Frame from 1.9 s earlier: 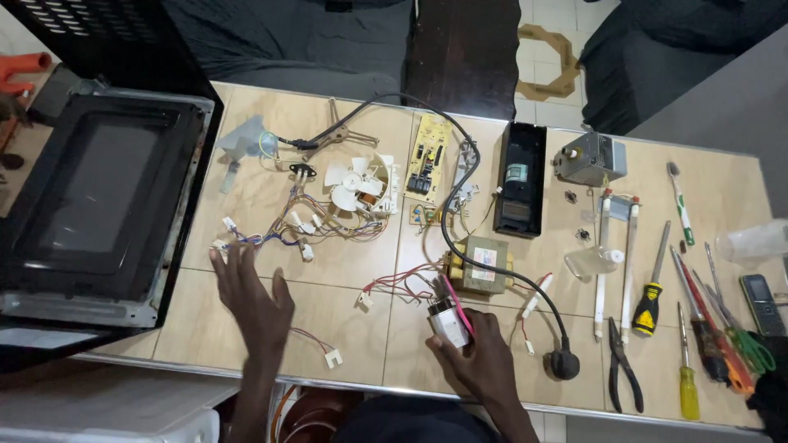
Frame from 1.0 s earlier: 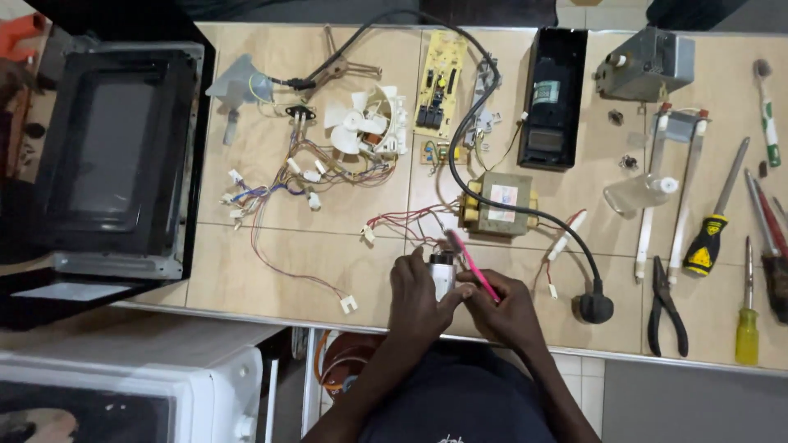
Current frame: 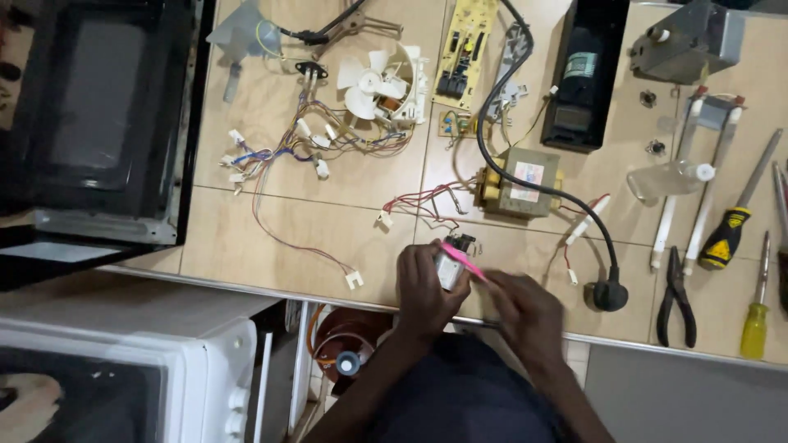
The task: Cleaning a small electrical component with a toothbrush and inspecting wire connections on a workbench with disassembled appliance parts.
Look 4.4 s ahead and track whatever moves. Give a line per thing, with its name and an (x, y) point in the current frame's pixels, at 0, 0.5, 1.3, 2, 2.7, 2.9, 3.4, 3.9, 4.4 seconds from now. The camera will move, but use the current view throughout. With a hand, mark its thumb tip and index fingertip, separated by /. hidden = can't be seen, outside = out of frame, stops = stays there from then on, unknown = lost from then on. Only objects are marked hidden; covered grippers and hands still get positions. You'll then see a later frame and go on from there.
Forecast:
small silver capacitor: (452, 263) (446, 261) (405, 241) (417, 243) (413, 230) (433, 241) (407, 240) (416, 246) (393, 261)
pink toothbrush: (478, 272) (515, 288) (512, 282) (459, 264) (503, 256) (463, 240) (509, 261) (447, 263) (518, 244)
left hand: (463, 269)/(440, 250) (462, 276)/(445, 240) (427, 257)/(411, 226) (450, 264)/(436, 242) (434, 250)/(426, 225) (452, 266)/(445, 228) (417, 274)/(422, 229) (420, 287)/(410, 201) (398, 301)/(408, 251)
right hand: (490, 286)/(484, 276) (548, 326)/(540, 305) (539, 314)/(535, 297) (480, 296)/(467, 280) (526, 293)/(514, 273) (482, 273)/(473, 254) (533, 296)/(521, 277) (465, 289)/(453, 274) (534, 271)/(527, 254)

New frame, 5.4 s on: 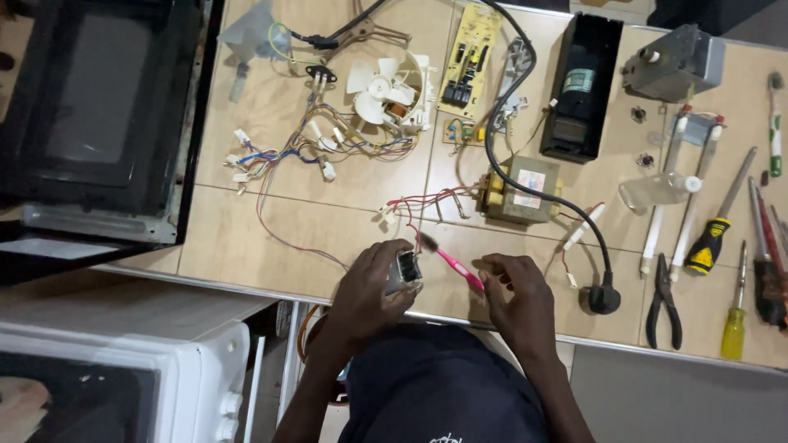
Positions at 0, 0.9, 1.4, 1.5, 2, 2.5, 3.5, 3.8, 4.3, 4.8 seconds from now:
small silver capacitor: (403, 271) (405, 244) (452, 262) (460, 263) (498, 261) (505, 258) (499, 274) (508, 271) (511, 266) (518, 267)
pink toothbrush: (454, 265) (456, 267) (497, 293) stops
white fuse holder with red wire and connector: (582, 229) (582, 229) (582, 229) (582, 229) (593, 242) (604, 231) (613, 232) (615, 232) (619, 230) (610, 232)
left hand: (411, 293)/(411, 247) (428, 258)/(415, 221) (477, 279)/(460, 245) (485, 279)/(475, 243) (524, 282)/(512, 274) (530, 279)/(519, 248) (491, 248)/(492, 248) (521, 273)/(510, 245) (517, 272)/(517, 244) (530, 274)/(523, 249)
right hand: (480, 272)/(484, 258) (472, 292)/(474, 273) (597, 291)/(590, 281) (573, 296)/(585, 262) (612, 262)/(606, 250) (588, 266)/(594, 256) (556, 261)/(553, 249) (548, 260)/(545, 249) (551, 257)/(542, 250) (544, 262)/(537, 252)

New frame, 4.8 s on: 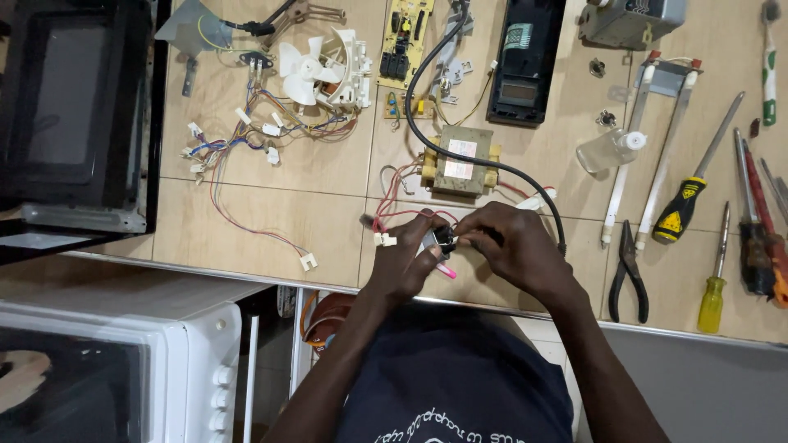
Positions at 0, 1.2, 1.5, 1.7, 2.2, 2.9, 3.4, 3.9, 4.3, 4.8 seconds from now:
small silver capacitor: (436, 242) (434, 243) (435, 246) (431, 242) (423, 239) (417, 236) (421, 240) stops
white fuse holder with red wire and connector: (536, 202) (521, 213) stops
left hand: (442, 249)/(447, 224) (451, 269)/(441, 221) (450, 275)/(444, 226) (452, 265)/(446, 218) (435, 259)/(435, 217) (442, 258)/(432, 211) (439, 263)/(433, 219) (444, 257)/(441, 208) (436, 263)/(436, 224) (441, 268)/(435, 228)
right hand: (462, 236)/(454, 227) (460, 241)/(458, 239) (461, 250)/(449, 241) (454, 257)/(444, 246) (442, 250)/(435, 246) (455, 251)/(457, 225) (450, 251)/(460, 225) (444, 255)/(457, 239) (445, 235)/(455, 227) (446, 229)/(450, 235)

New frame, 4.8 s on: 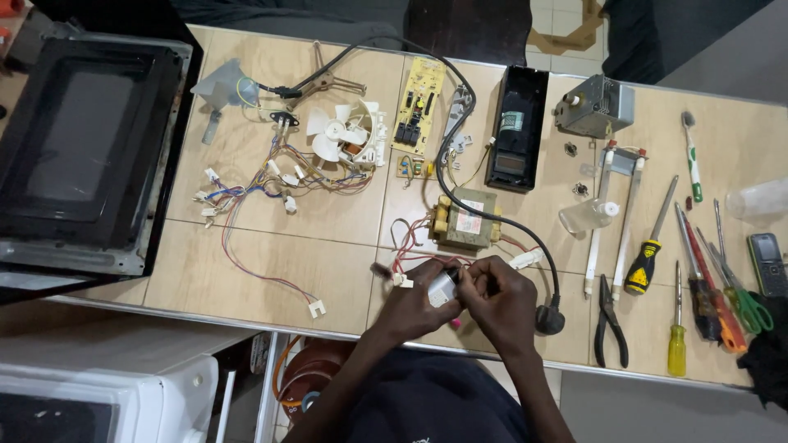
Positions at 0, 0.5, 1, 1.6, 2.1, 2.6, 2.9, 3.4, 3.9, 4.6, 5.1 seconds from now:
small silver capacitor: (443, 288) (446, 285) (445, 282) (442, 280) (445, 278) (440, 277) (441, 277) (434, 276) (438, 287) (443, 290) (383, 281)
left hand: (462, 310)/(453, 273) (459, 305)/(457, 272) (461, 305)/(460, 271) (467, 293)/(459, 256) (469, 297)/(461, 256) (463, 297)/(451, 263) (468, 302)/(455, 257) (452, 290)/(454, 264) (457, 301)/(452, 267) (455, 310)/(452, 278) (399, 294)/(398, 259)
right hand: (465, 274)/(468, 280) (470, 270)/(473, 276) (469, 267)/(473, 274) (465, 267)/(471, 275) (472, 262)/(474, 271) (462, 264)/(468, 264) (490, 269)/(482, 262) (493, 283)/(487, 280) (461, 276)/(456, 276) (466, 278)/(465, 284) (495, 280)/(491, 283)

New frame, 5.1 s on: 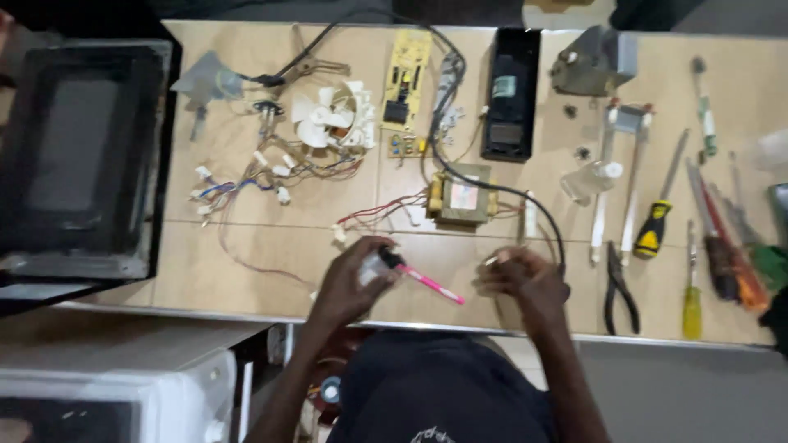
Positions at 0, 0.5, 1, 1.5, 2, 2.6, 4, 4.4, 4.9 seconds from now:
small silver capacitor: (378, 263) (351, 231) (352, 232) (343, 217) (353, 217) stops
black microwave door: (81, 148) (81, 148) (81, 148) (81, 148) (81, 148) (81, 148) (84, 132) (86, 139) (100, 153)
left hand: (395, 276)/(393, 241) (372, 236)/(349, 220) (363, 243)/(343, 222) (351, 230)/(324, 211) (300, 242)/(290, 223) (53, 201)/(22, 239) (66, 191)/(69, 221) (69, 195)/(68, 208) (109, 222)/(115, 223)
right hand: (495, 255)/(492, 257) (485, 268)/(486, 271) (511, 282)/(504, 282) (518, 267)/(508, 261) (523, 262)/(516, 256) (408, 172)/(404, 167) (369, 163)/(363, 160) (370, 166)/(364, 165) (422, 206)/(413, 208)

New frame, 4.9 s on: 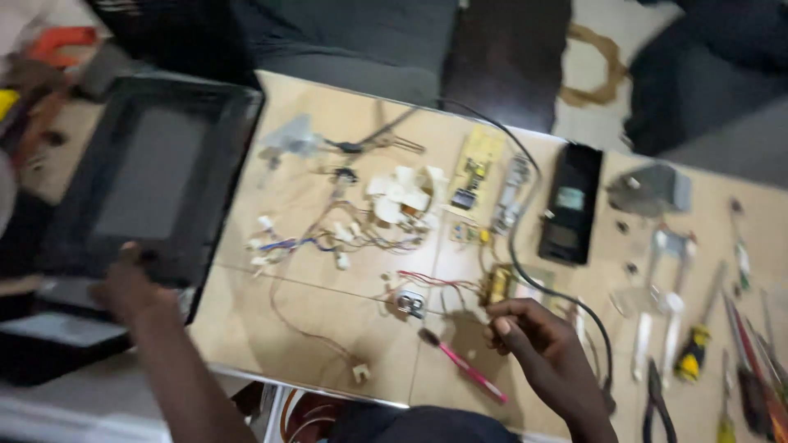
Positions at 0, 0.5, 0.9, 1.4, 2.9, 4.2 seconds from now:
black microwave door: (145, 178) (175, 165) (189, 180) (166, 182) stops
boxy gray metal magnetron: (649, 191) (649, 191) (649, 191) (649, 191) (723, 173) (459, 372)
left hand: (144, 255)/(149, 256) (172, 247)/(145, 258) (217, 261)/(222, 310) (389, 337)/(376, 329) (454, 321)/(434, 295) (435, 384)/(450, 351)
right hand: (503, 322)/(489, 318) (778, 422)/(760, 411) outside outside (701, 198)/(744, 160) outside/(778, 377)

